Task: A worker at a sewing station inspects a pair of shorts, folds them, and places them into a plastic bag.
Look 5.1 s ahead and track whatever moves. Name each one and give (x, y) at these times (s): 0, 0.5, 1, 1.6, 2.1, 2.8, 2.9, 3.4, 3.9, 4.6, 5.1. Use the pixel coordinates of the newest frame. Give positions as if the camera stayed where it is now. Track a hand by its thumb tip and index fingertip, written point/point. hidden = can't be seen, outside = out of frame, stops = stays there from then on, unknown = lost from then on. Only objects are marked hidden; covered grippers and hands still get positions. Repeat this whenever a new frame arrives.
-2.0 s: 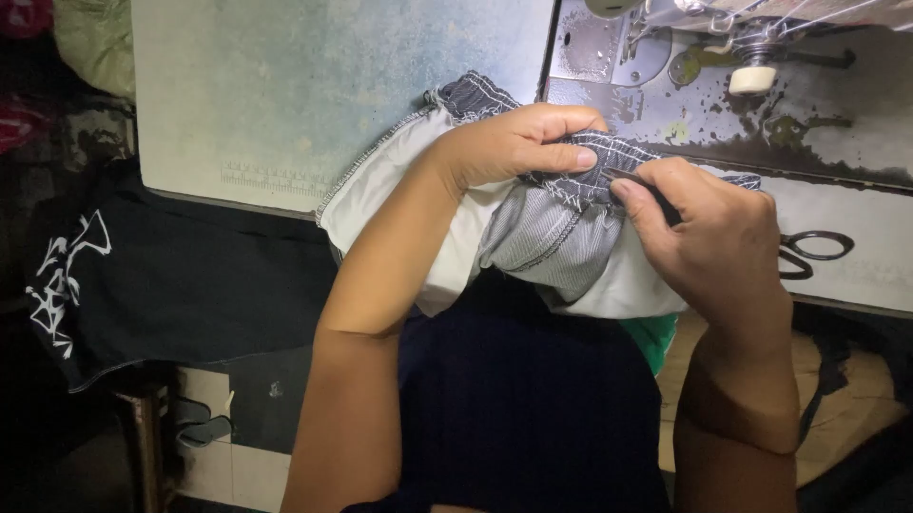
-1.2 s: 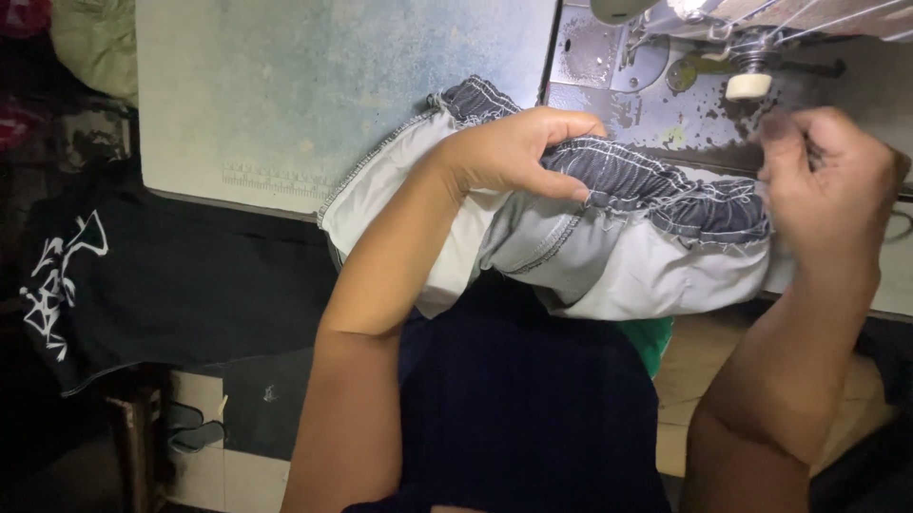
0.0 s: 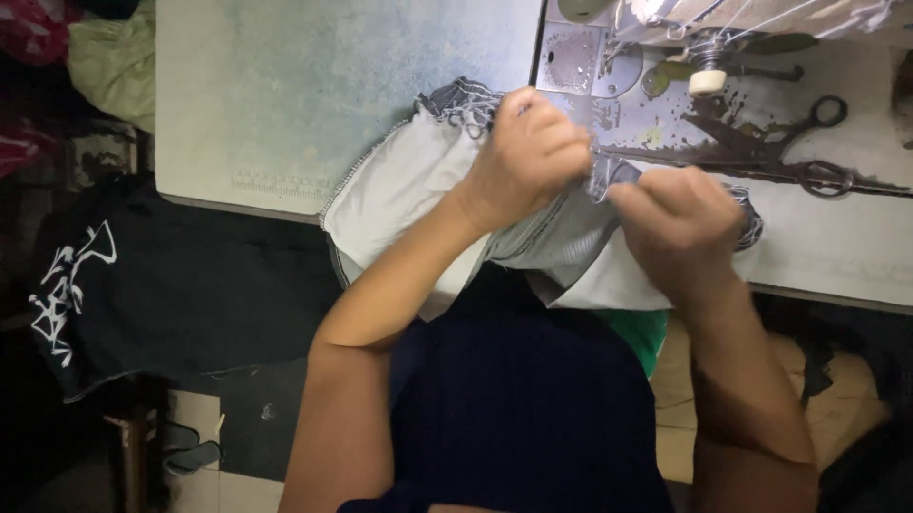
black metal scissors: (770, 150) (770, 150) (770, 150) (770, 150) (770, 150) (770, 150) (770, 150) (774, 138) (744, 215) (731, 216) (724, 204)
left hand: (585, 141)/(572, 165) (573, 153)/(564, 182) (574, 157)/(567, 179) (571, 157)/(567, 179) (556, 154)/(567, 175) (581, 159)/(575, 178) (586, 156)/(577, 179) (581, 156)/(582, 182) (577, 157)/(569, 183) stops
right hand: (644, 178)/(620, 201) (752, 142)/(750, 123) (606, 166)/(611, 177) (634, 178)/(629, 183) (619, 172)/(616, 200) (636, 188)/(652, 190) (721, 153)/(712, 150) (736, 146)/(748, 114) (632, 182)/(657, 188) (618, 187)/(651, 196) (630, 178)/(641, 177)

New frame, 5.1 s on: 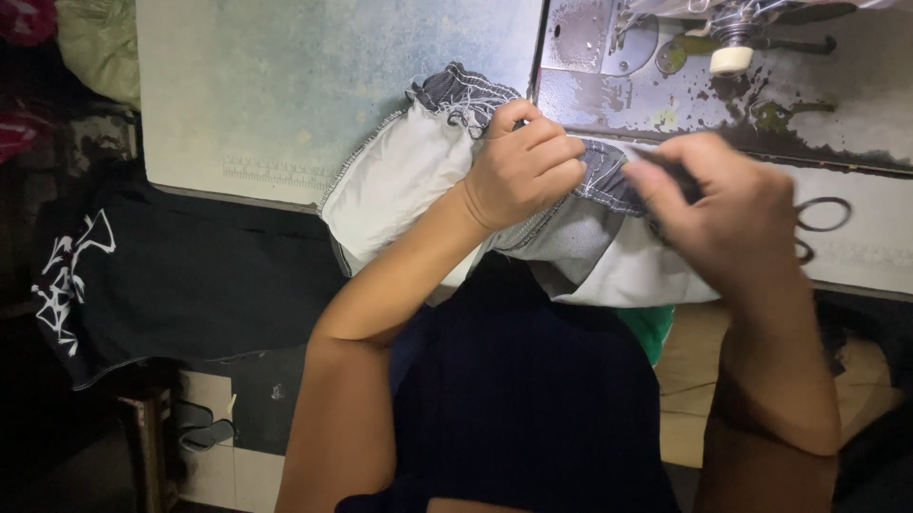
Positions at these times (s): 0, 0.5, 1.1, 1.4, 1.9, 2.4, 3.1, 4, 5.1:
grey shorts with white pockets: (549, 221) (551, 219) (547, 228) (546, 231) (549, 232) (546, 230) (542, 225) (550, 226) (464, 276)
black metal scissors: (735, 200) (784, 152) stops
left hand: (579, 143)/(569, 172) (591, 151)/(580, 168) (572, 148)/(566, 172) (577, 155)/(566, 177) (576, 148)/(566, 180) (575, 152)/(567, 180) (575, 160)/(562, 170) (591, 161)/(567, 182) (361, 156)/(325, 133)
right hand: (633, 169)/(646, 167) (690, 126)/(654, 107) (620, 197)/(613, 203) (617, 193)/(605, 149) (613, 300)/(624, 319) (618, 218)/(626, 214) (521, 345)/(511, 337) (640, 207)/(628, 183) (608, 248)/(663, 254)

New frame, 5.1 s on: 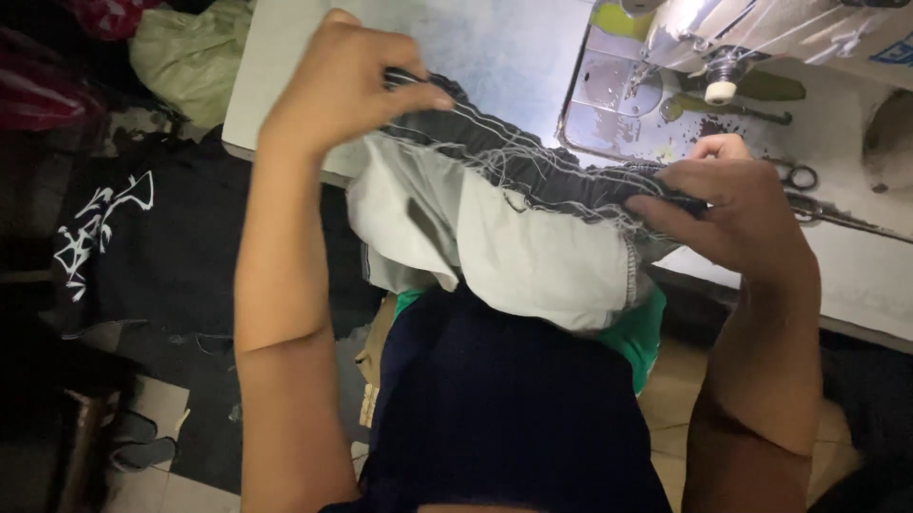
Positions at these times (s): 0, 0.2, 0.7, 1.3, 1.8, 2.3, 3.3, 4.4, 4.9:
grey shorts with white pockets: (514, 221) (523, 235) (520, 239) (518, 230) (525, 219) (521, 224) (534, 223) (556, 211) (555, 216)
left hand: (458, 106)/(429, 91) (569, 165)/(529, 137) (511, 196)/(490, 177) (413, 182)/(404, 128) (439, 134)/(448, 169) (422, 162)/(427, 190) (501, 111)/(497, 81) (521, 51)/(524, 20) (558, 73)/(527, 83)
right hand: (632, 210)/(674, 220) (613, 214)/(654, 221) (624, 260)/(625, 232) (679, 230)/(722, 225) (674, 235)/(622, 234) (663, 230)/(621, 236) (617, 238)/(586, 234) (700, 298)/(676, 286) (683, 288)/(662, 266)

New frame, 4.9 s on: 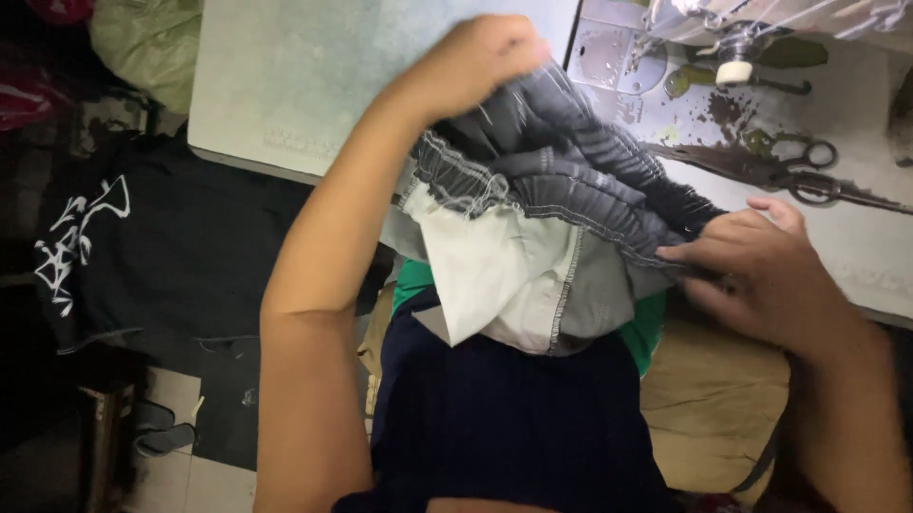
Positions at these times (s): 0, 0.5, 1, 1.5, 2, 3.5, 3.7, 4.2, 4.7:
grey shorts with white pockets: (549, 214) (516, 246) (470, 226) (540, 227) (571, 231) (582, 240) stops
black metal scissors: (763, 167) (763, 167) (763, 167) (763, 167) (763, 167) (794, 191) (717, 238) (702, 226) (695, 210)
left hand: (547, 55)/(512, 67) (517, 191)/(464, 97) (279, 96)/(297, 67) (431, 138)/(429, 144) (627, 187)/(592, 150) (604, 156)/(606, 151) (604, 152)/(593, 171) (602, 149)/(585, 166) (604, 150)/(613, 167)
right hand: (688, 285)/(666, 263) (532, 172)/(526, 106) (575, 219)/(592, 211) (642, 182)/(647, 192) (641, 175)/(647, 171) (776, 193)/(769, 167) (636, 217)/(661, 224) (625, 194)/(655, 214) (614, 189)/(640, 196)

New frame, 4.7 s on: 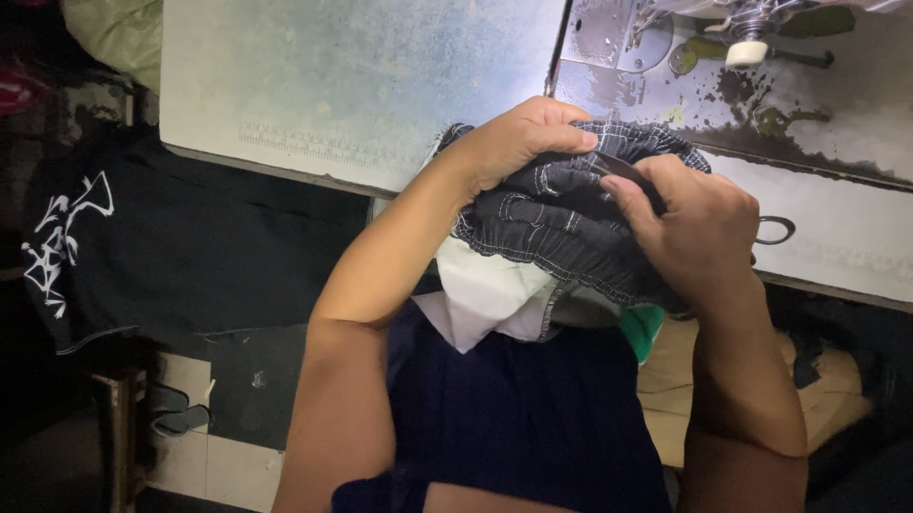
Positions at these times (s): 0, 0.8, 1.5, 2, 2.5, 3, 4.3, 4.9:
black metal scissors: (699, 204) (722, 216) (716, 219) (729, 186) (791, 169) stops
left hand: (599, 142)/(609, 160) (599, 149)/(606, 167) (601, 148)/(600, 172) (599, 148)/(606, 167) (617, 139)/(561, 151) (625, 136)/(570, 145) (607, 179)/(610, 194) (610, 175)/(583, 182)
right hand: (612, 181)/(640, 187) (626, 182)/(666, 206) (625, 183)/(666, 213) (672, 168)/(673, 184) (694, 177)/(681, 150) (652, 184)/(650, 177) (646, 207)/(637, 183) (769, 140)/(763, 135)

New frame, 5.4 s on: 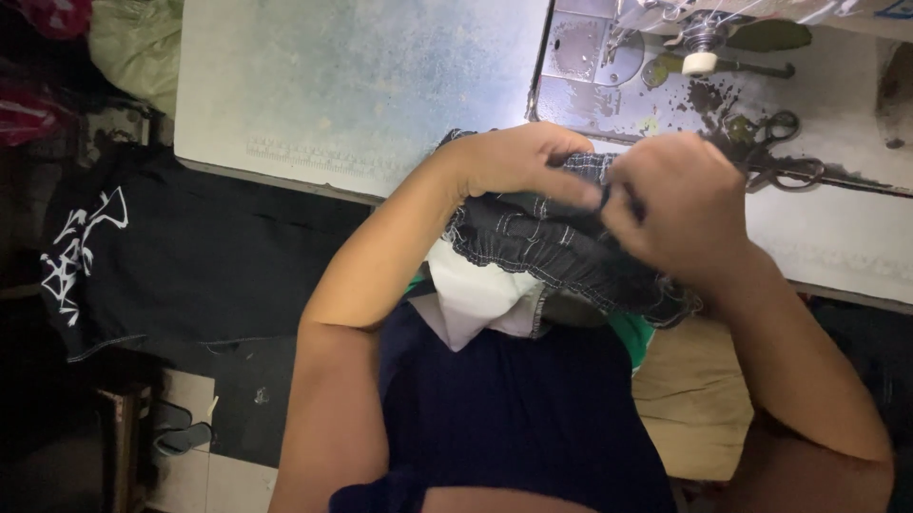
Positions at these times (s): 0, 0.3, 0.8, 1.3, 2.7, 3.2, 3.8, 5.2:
black metal scissors: (750, 167) (750, 167) (743, 182) (769, 187) (703, 222) (702, 211) (717, 220) (693, 200)
left hand: (598, 200)/(598, 195) (575, 171)/(595, 155) (587, 171)/(592, 147) (579, 180)/(596, 179) (582, 163)/(571, 186) (582, 161)/(561, 184) (584, 166)/(544, 171) (590, 164)/(585, 188)
right hand: (617, 186)/(621, 194) (730, 127)/(723, 126) (708, 195)/(698, 150) (715, 223)/(717, 179) (618, 213)/(635, 225) (618, 193)/(639, 200) (617, 191)/(650, 193) (612, 187)/(634, 187)

